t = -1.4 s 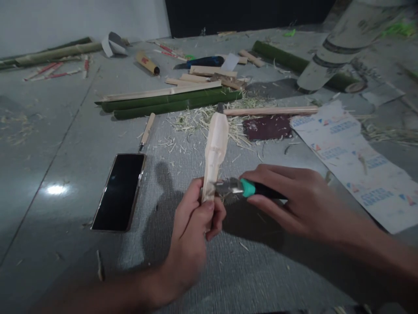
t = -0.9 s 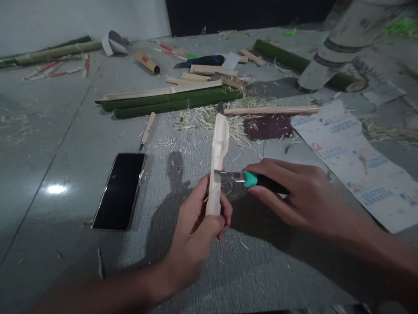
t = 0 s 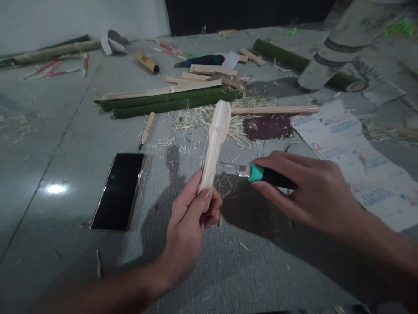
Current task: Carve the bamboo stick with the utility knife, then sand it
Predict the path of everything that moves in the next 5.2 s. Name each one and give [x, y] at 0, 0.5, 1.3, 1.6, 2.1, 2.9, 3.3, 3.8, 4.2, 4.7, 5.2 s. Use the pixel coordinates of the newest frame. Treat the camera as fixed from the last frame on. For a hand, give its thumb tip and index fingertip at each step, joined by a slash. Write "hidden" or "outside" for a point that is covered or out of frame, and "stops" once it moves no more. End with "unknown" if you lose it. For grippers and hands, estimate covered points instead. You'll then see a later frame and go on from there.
carved bamboo stick: [214, 153] [198, 144] [211, 141] [211, 142] [218, 152] [213, 144] [212, 143] [212, 145] [234, 164] [221, 152] [216, 147]
green and black utility knife: [257, 174] [250, 188] [251, 185] [250, 185] [257, 175] [249, 187] [247, 186] [246, 185] [264, 166] [246, 191] [244, 190]
left hand: [212, 186]/[223, 179] [214, 186]/[218, 184] [219, 191]/[223, 213] [220, 190]/[223, 215] [224, 197]/[232, 201] [221, 194]/[227, 217] [220, 192]/[223, 216] [219, 191]/[223, 214] [231, 207]/[240, 216] [224, 198]/[226, 225] [221, 199]/[224, 221]
right hand: [256, 182]/[252, 175] [251, 195]/[245, 183] [252, 190]/[250, 182] [251, 190]/[251, 182] [257, 179]/[258, 171] [248, 190]/[251, 182] [247, 192]/[249, 184] [246, 189]/[248, 183] [258, 172]/[266, 162] [245, 196]/[245, 187] [244, 195]/[249, 189]

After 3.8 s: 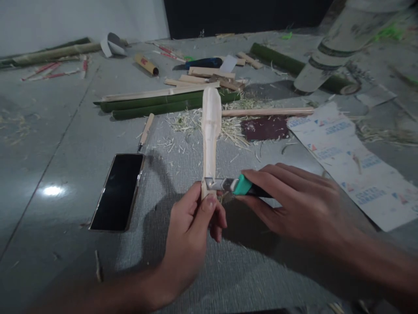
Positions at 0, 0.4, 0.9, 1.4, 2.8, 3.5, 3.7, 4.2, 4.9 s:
carved bamboo stick: [210, 146] [232, 164] [218, 152] [214, 148] [221, 150] [218, 157] [218, 154] [220, 152] [222, 154]
green and black utility knife: [243, 185] [261, 166] [243, 190] [241, 189] [246, 186] [241, 186] [239, 188] [238, 191] [239, 196]
left hand: [217, 191]/[221, 213] [229, 206]/[238, 215] [222, 198]/[224, 224] [219, 199]/[222, 220] [221, 202]/[226, 221] [222, 197]/[226, 195] [221, 192]/[225, 203] [218, 192]/[220, 210] [222, 197]/[227, 206]
right hand: [243, 189]/[245, 183] [255, 172]/[262, 162] [242, 196]/[243, 187] [241, 194]/[246, 189] [244, 192]/[249, 186] [240, 191]/[242, 181] [239, 192]/[242, 185] [239, 195]/[242, 189] [238, 203]/[245, 199]

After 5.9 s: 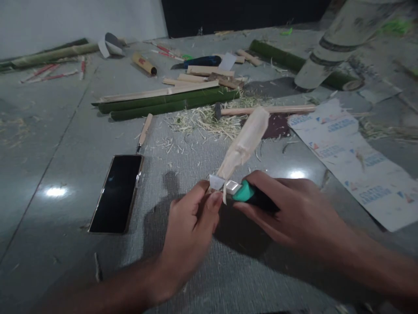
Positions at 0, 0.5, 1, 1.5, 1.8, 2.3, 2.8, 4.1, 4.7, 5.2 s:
carved bamboo stick: [234, 159] [228, 161] [229, 165] [230, 170] [229, 171] [214, 161] [213, 161] [217, 162] [217, 166] [211, 175]
green and black utility knife: [244, 192] [244, 192] [243, 194] [244, 194] [245, 194] [246, 195] [255, 180] [254, 183] [262, 176] [265, 167]
left hand: [220, 191]/[216, 212] [224, 195]/[230, 203] [225, 193]/[214, 214] [225, 194]/[217, 213] [229, 193]/[220, 212] [233, 198]/[222, 197] [218, 189]/[220, 193] [216, 187]/[226, 196] [218, 189]/[225, 198] [219, 196]/[212, 167]
right hand: [239, 202]/[253, 199] [239, 201]/[253, 199] [240, 202]/[252, 203] [241, 204]/[253, 205] [242, 202]/[255, 204] [240, 207]/[248, 202] [253, 185]/[244, 182] [252, 186]/[257, 197] [256, 183]/[248, 180] [257, 173]/[253, 167]

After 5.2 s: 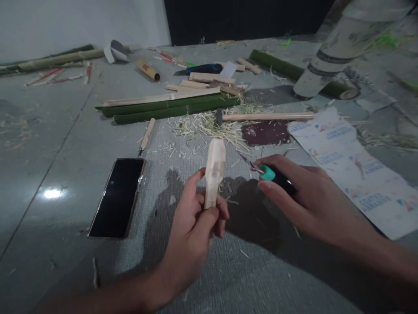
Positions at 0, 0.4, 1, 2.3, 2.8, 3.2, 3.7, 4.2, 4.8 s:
carved bamboo stick: [213, 181] [209, 183] [209, 191] [206, 207] [207, 205] [207, 204] [207, 207] [207, 194] [208, 193]
green and black utility knife: [267, 174] [265, 175] [263, 175] [261, 176] [248, 188] [240, 197] [240, 200] [241, 204] [241, 205]
left hand: [221, 201]/[214, 172] [217, 190]/[221, 204] [218, 194]/[219, 185] [197, 174]/[211, 181] [208, 178]/[219, 173] [224, 211]/[223, 179] [235, 205]/[222, 178] [236, 203]/[217, 201] [235, 207]/[220, 200]
right hand: [259, 179]/[254, 173] [256, 180]/[253, 174] [255, 179]/[252, 173] [253, 182]/[251, 175] [249, 199]/[237, 184] [244, 204]/[233, 191] [247, 203]/[233, 192] [247, 207]/[234, 189] [247, 208]/[232, 188]

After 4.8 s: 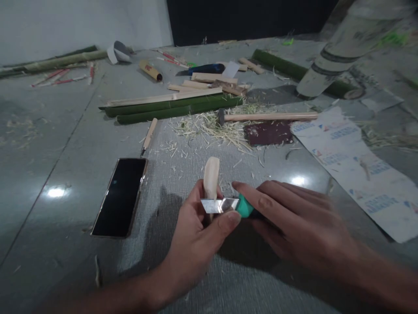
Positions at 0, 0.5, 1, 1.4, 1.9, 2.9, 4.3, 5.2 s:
carved bamboo stick: [210, 194] [213, 200] [212, 196] [212, 202] [213, 202] [218, 211] [206, 195] [209, 198]
green and black utility knife: [244, 206] [255, 193] [246, 208] [246, 209] [284, 163] [278, 169] [254, 189] [248, 203]
left hand: [237, 208]/[223, 200] [242, 211]/[227, 210] [243, 210]/[224, 205] [241, 210]/[225, 216] [237, 211]/[226, 219] [243, 217]/[220, 233] [237, 209]/[219, 210] [230, 202]/[215, 229]
right hand: [250, 209]/[234, 188] [257, 199]/[245, 175] [253, 211]/[236, 193] [253, 209]/[238, 191] [279, 173]/[276, 146] [269, 180]/[267, 153] [260, 196]/[246, 174] [252, 209]/[239, 187]

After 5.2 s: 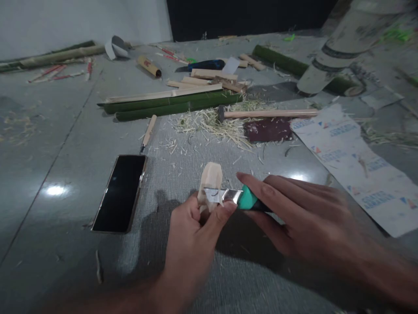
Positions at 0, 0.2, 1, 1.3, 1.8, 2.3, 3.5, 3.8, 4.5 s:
carved bamboo stick: [208, 194] [208, 194] [206, 190] [216, 199] [189, 175] [185, 178] [183, 182] [184, 182] [195, 175]
green and black utility knife: [247, 198] [251, 190] [245, 195] [292, 140] [285, 147] [283, 149] [275, 154] stops
left hand: [229, 198]/[214, 224] [231, 200]/[216, 227] [231, 196]/[224, 210] [239, 207]/[223, 228] [202, 173]/[201, 166] [202, 177]/[204, 176] [199, 176]/[200, 177] [198, 176]/[201, 177] [203, 177]/[203, 161]
right hand: [251, 205]/[238, 182] [260, 187]/[251, 163] [250, 201]/[237, 181] [281, 152]/[281, 131] [280, 156]/[277, 137] [279, 159]/[273, 138] [272, 166]/[263, 145] [274, 166]/[264, 146] [273, 167]/[261, 149]

